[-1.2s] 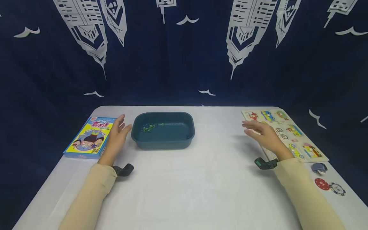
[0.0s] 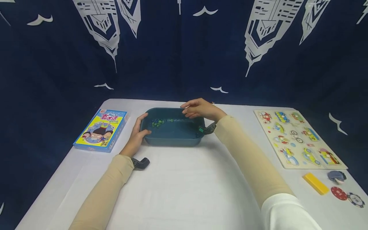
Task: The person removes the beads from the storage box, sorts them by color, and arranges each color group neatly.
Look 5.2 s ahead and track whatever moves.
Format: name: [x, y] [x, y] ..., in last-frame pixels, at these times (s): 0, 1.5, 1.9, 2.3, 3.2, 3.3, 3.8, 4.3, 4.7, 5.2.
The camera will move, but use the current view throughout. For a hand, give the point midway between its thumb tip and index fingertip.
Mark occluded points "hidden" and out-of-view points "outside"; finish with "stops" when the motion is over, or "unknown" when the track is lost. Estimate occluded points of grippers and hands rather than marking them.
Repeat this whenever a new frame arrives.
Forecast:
green glass bead: hidden hidden [183, 109] [207, 107] [208, 124] stops
right hand: [188, 110] [177, 122] [187, 110] [210, 107] [212, 124] [212, 124] [212, 124] [215, 124] [210, 111] [178, 115]

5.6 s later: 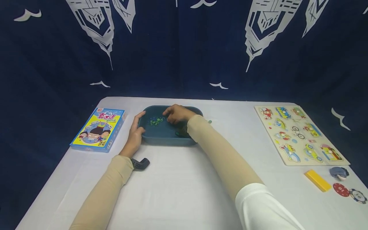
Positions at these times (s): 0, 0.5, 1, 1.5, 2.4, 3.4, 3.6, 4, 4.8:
blue glass bead: hidden hidden [165, 120] [191, 111] [211, 126] hidden hidden hidden hidden
right hand: [170, 118] [171, 122] [171, 121] [196, 112] [216, 126] [191, 112] [187, 114] [186, 118] [184, 124]

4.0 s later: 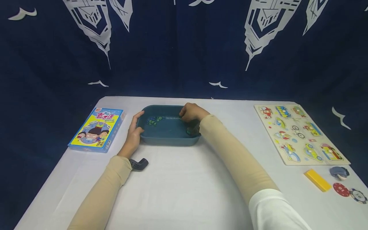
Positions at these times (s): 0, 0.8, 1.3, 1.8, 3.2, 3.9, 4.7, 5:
green glass bead: hidden hidden [181, 111] [212, 110] [213, 122] hidden hidden [214, 121]
right hand: [185, 118] [183, 124] [185, 112] [216, 110] [218, 124] [215, 127] [177, 113] [170, 119]

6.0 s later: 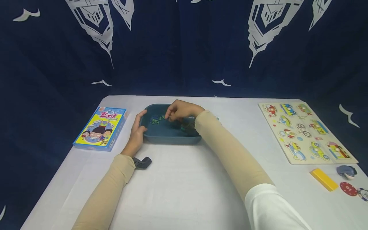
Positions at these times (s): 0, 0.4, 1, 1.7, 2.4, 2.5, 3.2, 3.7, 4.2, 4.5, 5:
blue glass bead: [166, 118] [190, 109] [218, 121] [217, 125] stops
green glass bead: hidden hidden hidden hidden hidden hidden hidden hidden [176, 116] [201, 100] [224, 111]
right hand: [172, 119] [196, 111] [223, 121] [222, 125] [223, 121] [222, 115] [180, 115] [180, 120] [182, 117] [205, 101] [228, 110]

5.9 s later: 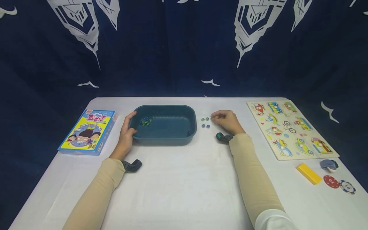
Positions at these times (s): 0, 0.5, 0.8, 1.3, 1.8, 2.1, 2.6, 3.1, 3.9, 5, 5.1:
green glass bead: hidden hidden hidden hidden hidden [152, 127] [178, 108] [215, 113] [216, 118] stops
right hand: [216, 117] [208, 106] [184, 108] [159, 118] [153, 125] [157, 128] [183, 109] [218, 113] [221, 119] [171, 110] [167, 113]

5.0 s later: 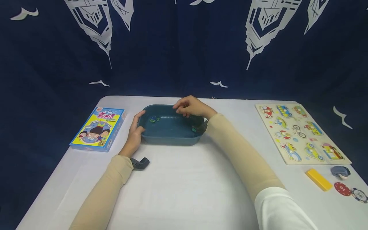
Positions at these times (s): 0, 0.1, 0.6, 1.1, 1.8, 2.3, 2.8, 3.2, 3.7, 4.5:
green glass bead: hidden hidden hidden hidden [202, 98] [226, 113] [229, 119] stops
right hand: [180, 110] [175, 113] [163, 120] [168, 124] [206, 100] [230, 112] [234, 119] [233, 119] [207, 106] [162, 119]

